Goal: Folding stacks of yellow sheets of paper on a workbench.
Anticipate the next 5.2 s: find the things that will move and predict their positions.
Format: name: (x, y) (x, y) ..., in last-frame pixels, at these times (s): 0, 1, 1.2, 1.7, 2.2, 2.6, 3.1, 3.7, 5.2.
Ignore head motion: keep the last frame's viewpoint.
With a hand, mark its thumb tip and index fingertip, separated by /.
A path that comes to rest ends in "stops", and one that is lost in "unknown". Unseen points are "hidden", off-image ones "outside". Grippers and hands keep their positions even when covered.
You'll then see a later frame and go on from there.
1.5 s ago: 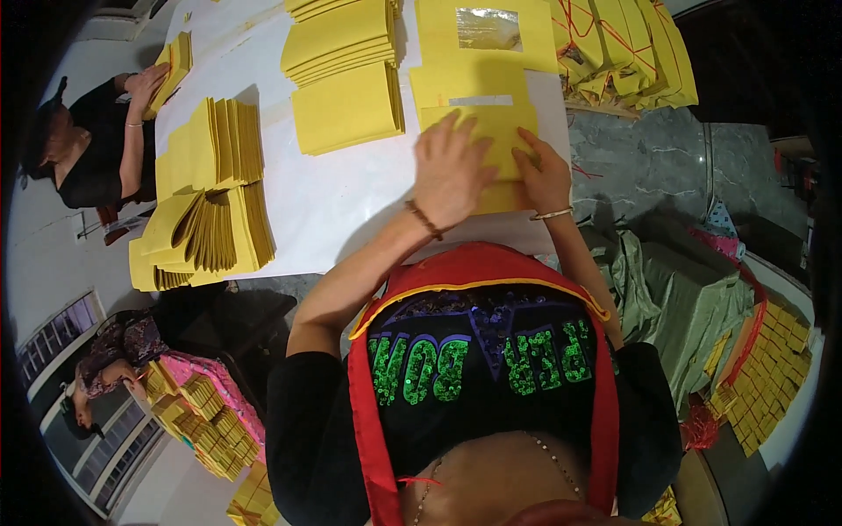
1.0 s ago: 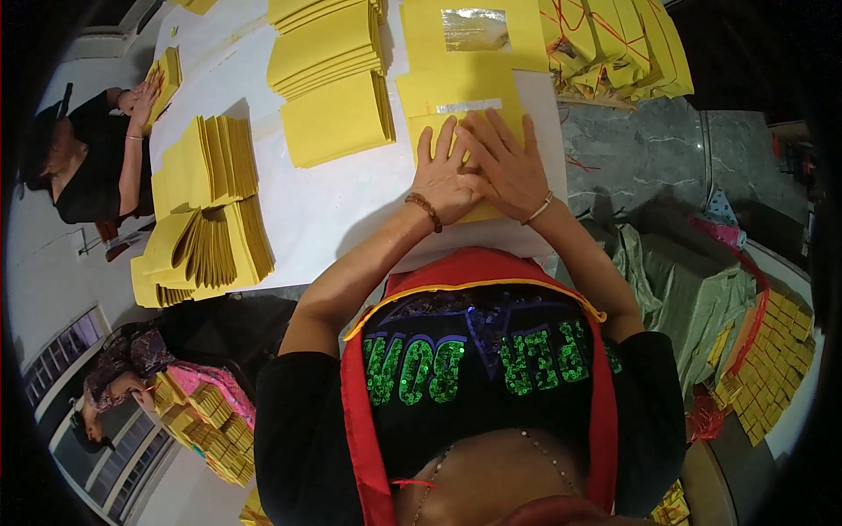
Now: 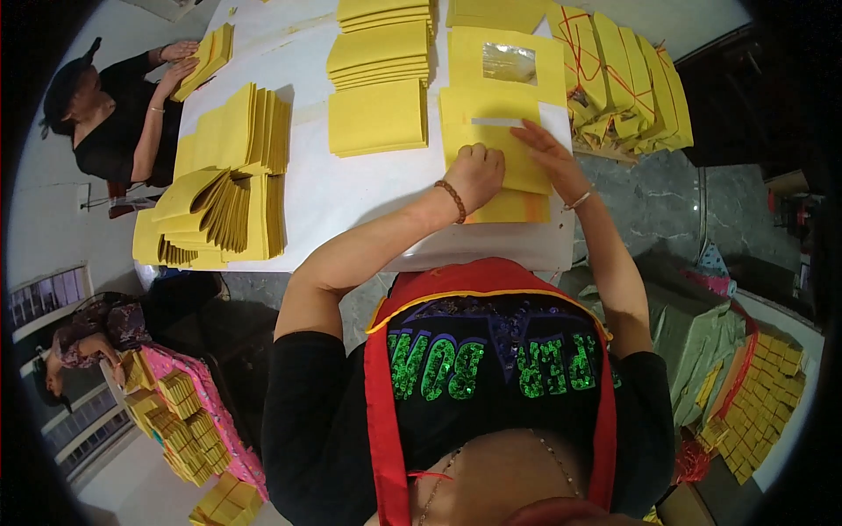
bundle of yellow foil-patched sheets: (497, 156) (380, 119) (377, 120) (379, 114) stops
left hand: (485, 177)/(498, 153) (372, 146)/(389, 118) (370, 151)/(386, 118) (395, 148)/(393, 116) (401, 137)/(393, 121) (411, 120)/(401, 115) (404, 116)/(400, 109) (470, 229)/(476, 201) (470, 185)/(465, 190)
right hand: (529, 153)/(520, 125) (565, 158)/(563, 147) (661, 136)/(653, 121) (574, 141)/(572, 129) (634, 142)/(629, 131) (610, 22)/(586, 8) (556, 179)/(560, 153) (520, 190)/(522, 163) (552, 150)/(529, 149)

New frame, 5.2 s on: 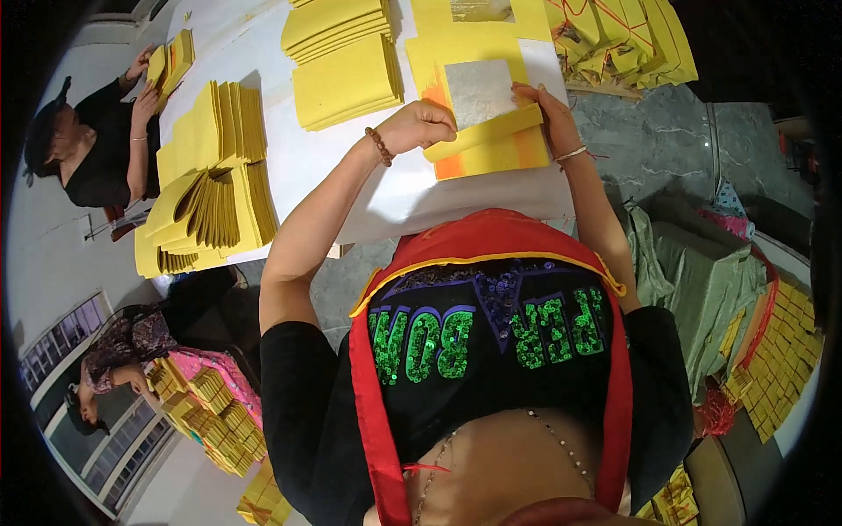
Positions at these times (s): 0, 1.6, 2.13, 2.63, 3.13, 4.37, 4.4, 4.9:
bundle of yellow foil-patched sheets: (482, 109) (479, 106) (471, 104) (471, 101) (474, 103) (472, 102) (473, 101) (338, 77)
left hand: (452, 136)/(449, 142) (440, 138)/(437, 133) (435, 132)/(414, 103) (427, 127)/(408, 103) (495, 134)/(484, 92) (466, 131)/(481, 95) (463, 125)/(477, 93) (335, 97)/(348, 66)
right hand: (540, 87)/(516, 89) (512, 135)/(512, 107) (512, 112)/(513, 93) (510, 106)/(514, 91) (509, 109)/(513, 91) (545, 75)/(549, 51) (554, 71)/(555, 50) (567, 93)/(567, 78)

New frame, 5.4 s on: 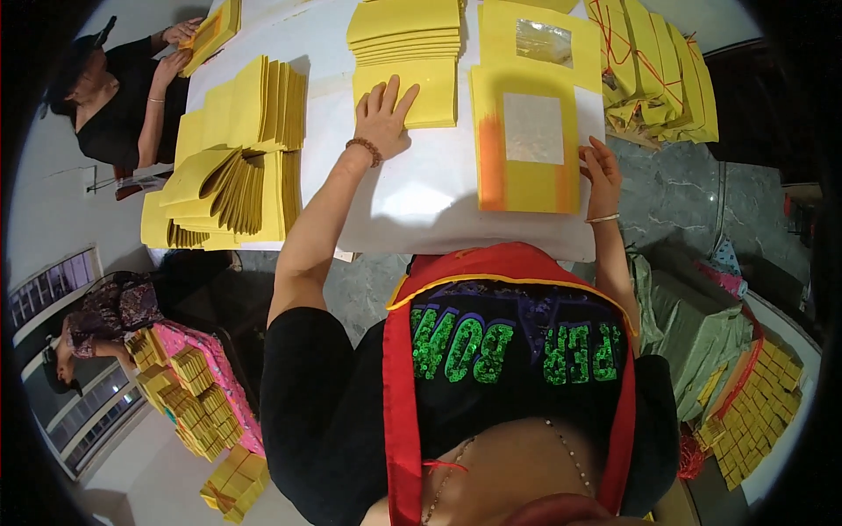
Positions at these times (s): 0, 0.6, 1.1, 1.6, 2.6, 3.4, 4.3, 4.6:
bundle of yellow foil-patched sheets: hidden hidden (526, 140) (526, 145) (528, 148) (529, 171) (521, 141) (521, 141)
left hand: (398, 125)/(416, 88) (402, 121)/(417, 77) (493, 201)/(501, 171) (492, 167)/(490, 166) (494, 157)/(493, 161) (474, 196)/(497, 183) (479, 148)/(463, 121) (476, 150)/(461, 126)
right hand: (587, 150)/(588, 136) (564, 164)/(566, 149) (563, 158)/(563, 146) (594, 151)/(564, 147) (562, 169)/(559, 155) (559, 207)/(552, 190) (554, 154)/(563, 134) (552, 151)/(561, 133)

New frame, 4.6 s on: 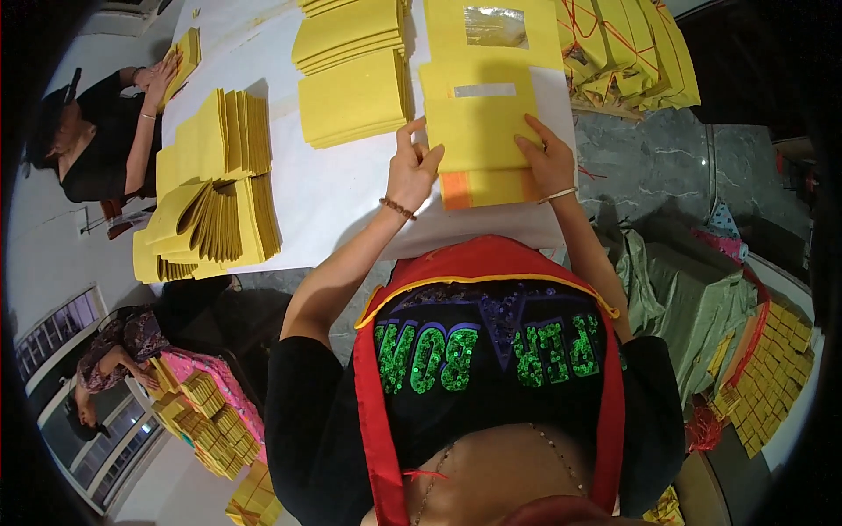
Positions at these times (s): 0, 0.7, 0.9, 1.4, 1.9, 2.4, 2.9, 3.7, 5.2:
bundle of yellow foil-patched sheets: (484, 133) (484, 130) (486, 132) (485, 131) (481, 121) (353, 90) stops
left hand: (437, 150)/(421, 127) (504, 161)/(504, 119) (489, 154)/(495, 118) (473, 171)/(481, 132) (452, 136)/(466, 104) (355, 106)/(365, 79) (352, 112)/(366, 87) (358, 133)/(366, 88) (452, 169)/(416, 136)
right hand: (518, 139)/(526, 118) (514, 132)/(535, 99) (487, 154)/(497, 114) (482, 153)/(486, 116) (568, 120)/(565, 101) (554, 144)/(549, 130) (548, 145)/(546, 132) (543, 140)/(541, 127) (539, 146)/(529, 125)

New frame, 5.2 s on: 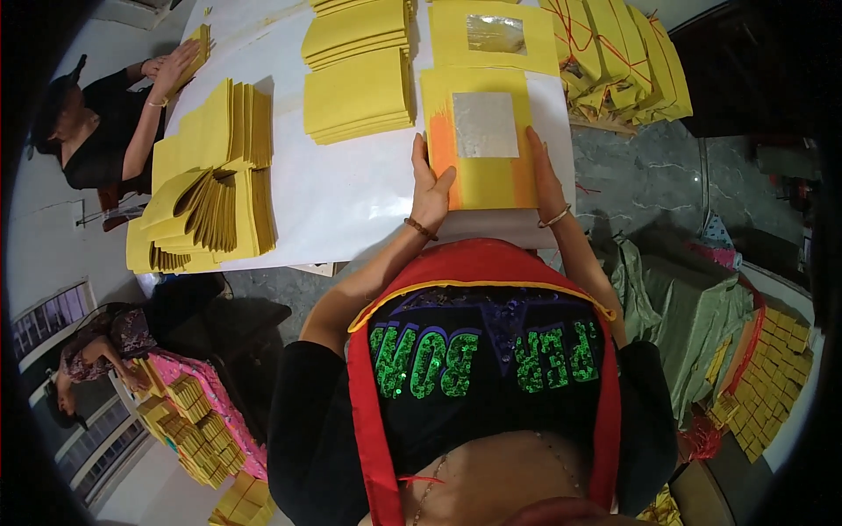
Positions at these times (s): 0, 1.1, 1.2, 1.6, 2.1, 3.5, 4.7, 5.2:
left hand: (452, 170)/(417, 137) (462, 182)/(457, 180) (460, 180)/(457, 179) (457, 172)/(456, 175) (455, 172)/(456, 170) (443, 153)/(438, 147) (500, 183)/(505, 144) (485, 188)/(499, 150)
right hand: (537, 148)/(527, 129) (536, 146)/(524, 138) (537, 145)/(523, 137) (539, 143)/(522, 136) (517, 169)/(516, 148) (520, 160)/(528, 135) (513, 171)/(526, 140) (501, 176)/(510, 143)

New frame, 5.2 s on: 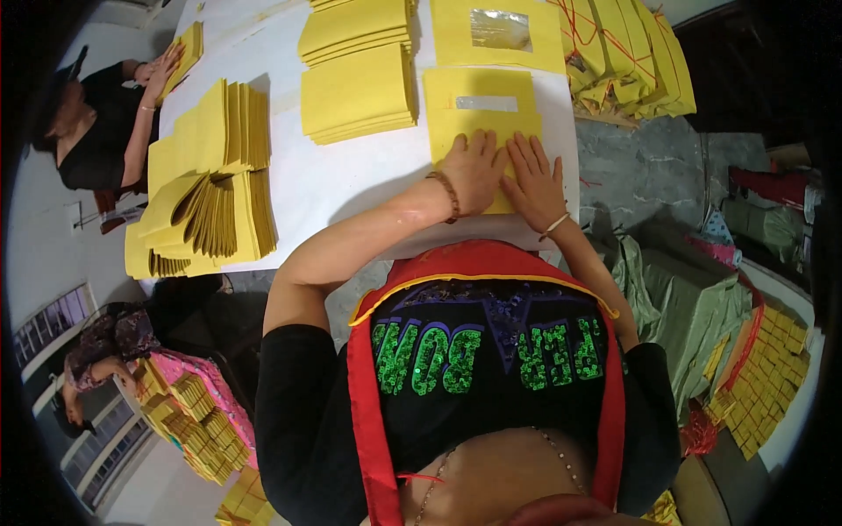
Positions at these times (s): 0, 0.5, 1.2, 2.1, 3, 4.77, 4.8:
bundle of yellow foil-patched sheets: (485, 147) (404, 74) (358, 93) stops
left hand: (486, 189)/(501, 149) (380, 96)/(411, 57) (351, 113)/(378, 81) (376, 130)/(375, 77) (446, 175)/(446, 175) (442, 195)/(445, 189) (444, 191)/(441, 187)
right hand: (502, 176)/(512, 142) (572, 166)/(569, 152) (550, 165)/(546, 153) (524, 165)/(523, 149) (556, 140)/(525, 142) (523, 197)/(517, 180) (522, 194)/(516, 175)

